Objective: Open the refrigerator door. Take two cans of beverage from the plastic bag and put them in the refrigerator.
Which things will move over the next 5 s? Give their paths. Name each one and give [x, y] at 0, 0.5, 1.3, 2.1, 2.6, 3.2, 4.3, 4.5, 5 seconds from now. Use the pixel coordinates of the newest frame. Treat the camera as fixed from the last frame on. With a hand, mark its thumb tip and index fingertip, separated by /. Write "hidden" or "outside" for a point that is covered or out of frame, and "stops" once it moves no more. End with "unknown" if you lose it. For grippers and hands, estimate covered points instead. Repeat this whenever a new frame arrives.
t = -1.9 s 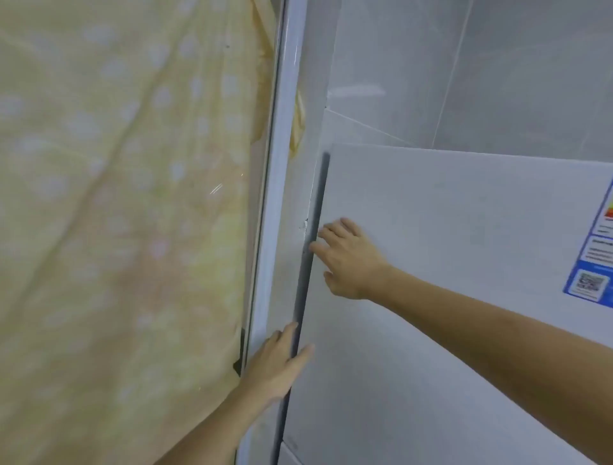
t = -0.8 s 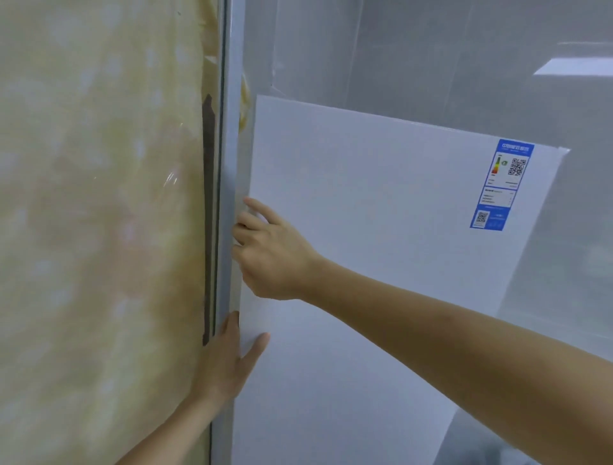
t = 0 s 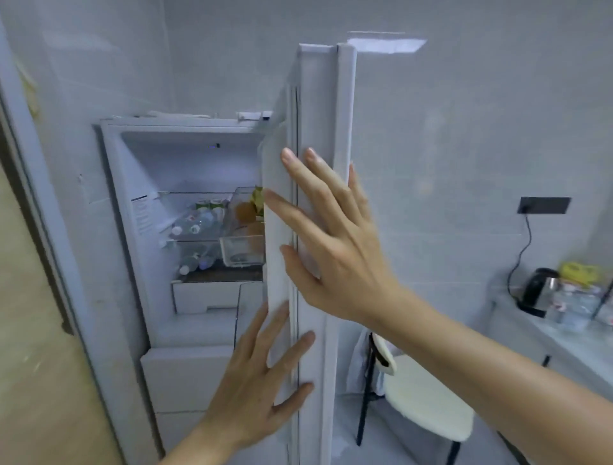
white refrigerator door: [306, 264] [350, 256] [353, 241] hidden hidden hidden hidden hidden hidden
left hand: [312, 382]/[307, 326] [407, 345]/[423, 297] [274, 328]/[289, 282] outside unknown
right hand: [297, 237]/[278, 194] [430, 219]/[427, 173] [302, 241]/[289, 207] outside unknown

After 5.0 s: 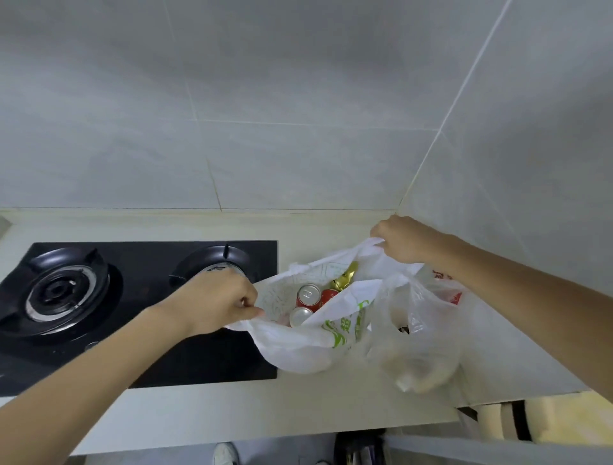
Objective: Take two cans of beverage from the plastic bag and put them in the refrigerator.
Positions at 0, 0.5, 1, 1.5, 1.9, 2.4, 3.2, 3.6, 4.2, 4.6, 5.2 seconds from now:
white plastic bag with green print: [311, 316] [323, 314] [311, 311] [319, 310] [313, 323] [318, 324] [322, 333] [322, 334] [322, 329] stops
left hand: [264, 308]/[230, 307] [268, 262]/[259, 264] [237, 289]/[233, 288] [247, 311]/[245, 282] [264, 349]/[267, 289] [263, 326]/[281, 299] [278, 343]/[279, 320] [282, 354]/[281, 297] [267, 338]/[285, 295] [274, 328]/[277, 296] [274, 330]/[280, 312]
right hand: [389, 242]/[394, 246] [411, 280]/[425, 275] [383, 265]/[359, 270] [405, 296]/[373, 266] [379, 307]/[352, 282] [368, 299]/[348, 285] [378, 325]/[355, 298] [381, 321]/[366, 304] [373, 318]/[351, 288] [317, 325]/[326, 303] [341, 360]/[361, 310]

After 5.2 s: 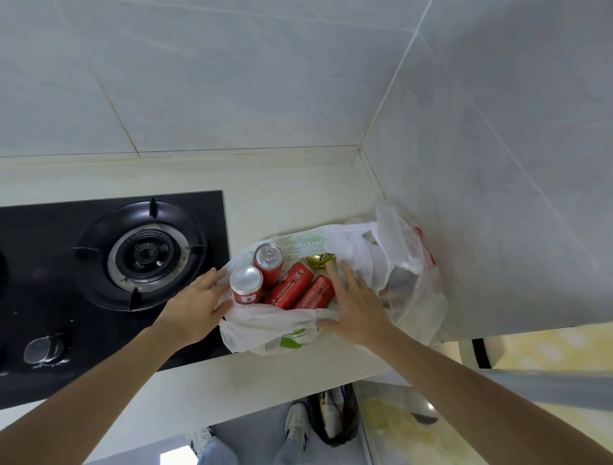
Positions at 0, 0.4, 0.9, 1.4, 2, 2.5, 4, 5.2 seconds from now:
white plastic bag with green print: [292, 290] [293, 288] [305, 298] [305, 298] [305, 298] [305, 298] hidden hidden
red cola can: [246, 285] [246, 285] [252, 281] [246, 280] [275, 204] hidden hidden hidden
red cola can: [268, 263] [268, 263] [269, 263] [273, 258] [365, 219] hidden hidden hidden
left hand: [230, 299]/[235, 276] [222, 309]/[231, 271] [273, 294]/[259, 254] [257, 296]/[247, 267] [291, 230]/[277, 172] unknown
right hand: [313, 322]/[331, 263] [320, 324]/[321, 267] [279, 285]/[272, 240] [269, 274]/[263, 238] [349, 235]/[366, 170] unknown

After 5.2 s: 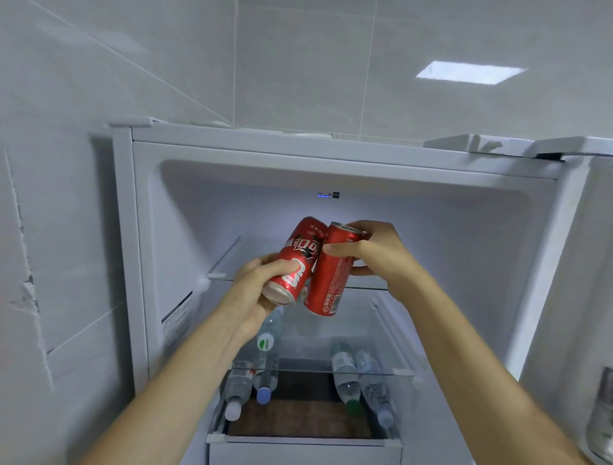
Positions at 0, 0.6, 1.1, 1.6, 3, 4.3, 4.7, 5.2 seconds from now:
red cola can: [295, 261] [281, 235] [257, 232] [261, 222] [264, 211] [562, 453] hidden hidden
red cola can: [331, 269] [326, 244] [288, 234] [289, 225] [285, 216] outside hidden hidden
left hand: [301, 267]/[292, 256] [296, 252]/[272, 232] [270, 246]/[247, 225] [273, 249]/[253, 225] [278, 234]/[253, 215] unknown
right hand: [325, 249]/[336, 234] [313, 226]/[324, 212] [277, 215]/[287, 209] [276, 236]/[290, 230] [273, 230]/[295, 222] unknown

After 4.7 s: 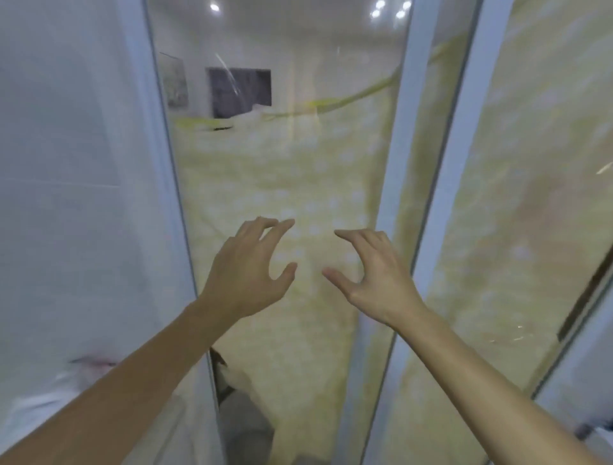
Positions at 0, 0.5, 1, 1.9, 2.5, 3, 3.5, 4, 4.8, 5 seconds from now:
red cola can: hidden outside outside outside outside outside [38, 319] [355, 229] outside outside
red cola can: hidden outside outside outside outside outside [85, 315] [412, 240] outside outside
left hand: [294, 261]/[290, 218] [1, 409]/outside outside outside outside outside [68, 325]/[57, 296] [379, 231]/[373, 202] outside outside
right hand: [325, 265]/[338, 232] [98, 364]/[102, 326] outside/[22, 452] outside outside outside [78, 328]/[98, 291] [401, 237]/[428, 202] outside outside

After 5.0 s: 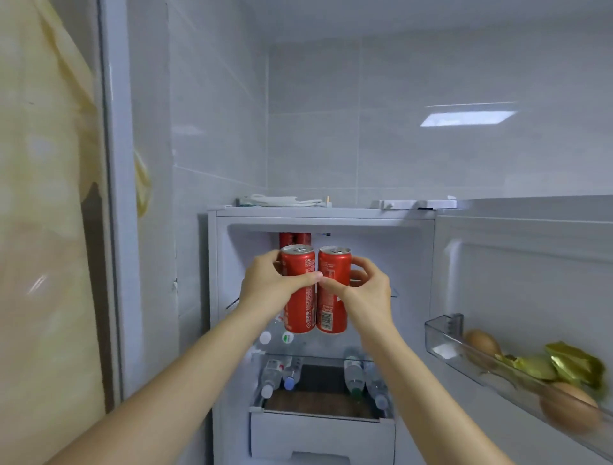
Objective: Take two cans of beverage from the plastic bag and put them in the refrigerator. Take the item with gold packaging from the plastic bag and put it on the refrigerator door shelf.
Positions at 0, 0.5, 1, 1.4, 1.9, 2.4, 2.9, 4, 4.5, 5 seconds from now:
red cola can: [298, 289] [326, 263] [346, 263] [341, 259] [343, 256] [347, 253] [344, 250] hidden hidden hidden
red cola can: [333, 290] [352, 264] [365, 262] [362, 261] [361, 257] [363, 254] [357, 249] hidden hidden hidden
left hand: [324, 273]/[302, 257] [344, 255]/[325, 242] [359, 253]/[349, 247] [353, 260]/[346, 261] [350, 260]/[343, 259] [354, 259]/[342, 255] [342, 260]/[327, 254] outside unknown
right hand: [318, 276]/[340, 258] [341, 256]/[361, 242] [353, 255]/[371, 243] [355, 258]/[371, 250] [355, 257]/[366, 257] [360, 255]/[372, 253] [348, 263]/[360, 261] outside unknown

